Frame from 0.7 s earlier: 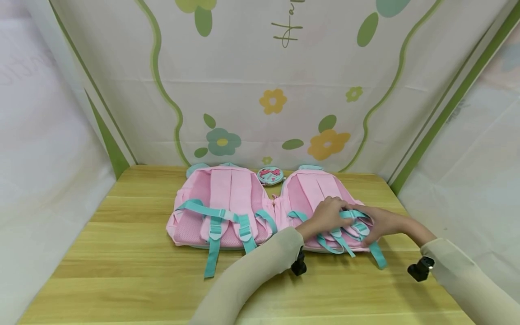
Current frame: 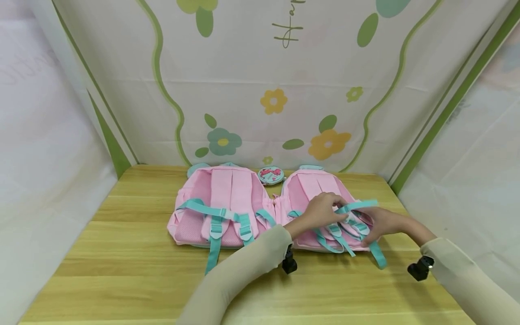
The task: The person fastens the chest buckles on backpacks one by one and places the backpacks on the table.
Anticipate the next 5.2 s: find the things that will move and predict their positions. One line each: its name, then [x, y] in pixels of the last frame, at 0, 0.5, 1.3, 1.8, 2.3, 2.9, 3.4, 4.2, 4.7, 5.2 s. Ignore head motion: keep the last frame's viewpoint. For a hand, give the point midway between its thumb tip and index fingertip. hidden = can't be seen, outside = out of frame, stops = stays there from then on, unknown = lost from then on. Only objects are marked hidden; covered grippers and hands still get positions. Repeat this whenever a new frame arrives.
left hand: [350, 213] [344, 212] [324, 215] [314, 219] [314, 220] [319, 216] [323, 215] [329, 211] stops
right hand: [357, 227] [357, 227] [357, 227] [356, 227] [357, 227] [357, 225] [353, 220] [346, 221] stops

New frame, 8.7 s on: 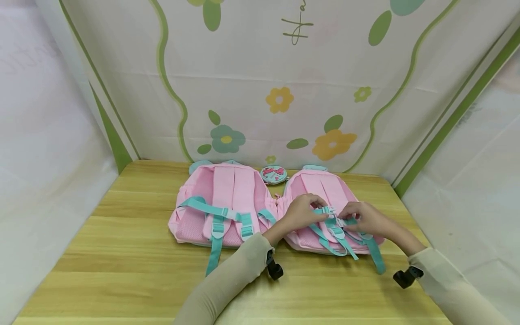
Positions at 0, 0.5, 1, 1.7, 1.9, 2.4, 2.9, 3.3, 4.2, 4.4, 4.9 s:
right hand: [343, 225] [346, 225] [347, 222] [352, 216] [352, 213] [350, 209] [349, 209] [349, 207] [345, 207] stops

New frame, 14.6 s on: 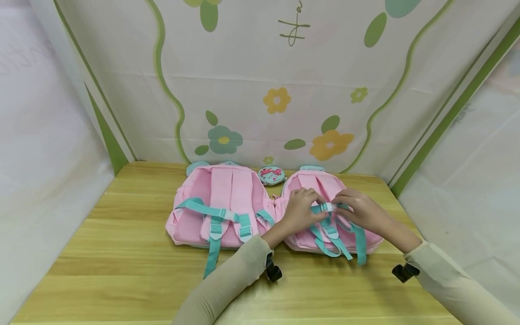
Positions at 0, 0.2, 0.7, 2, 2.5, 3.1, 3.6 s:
left hand: [328, 211] [328, 212] [329, 216] [331, 223] stops
right hand: [336, 210] [337, 212] [338, 216] [339, 223] stops

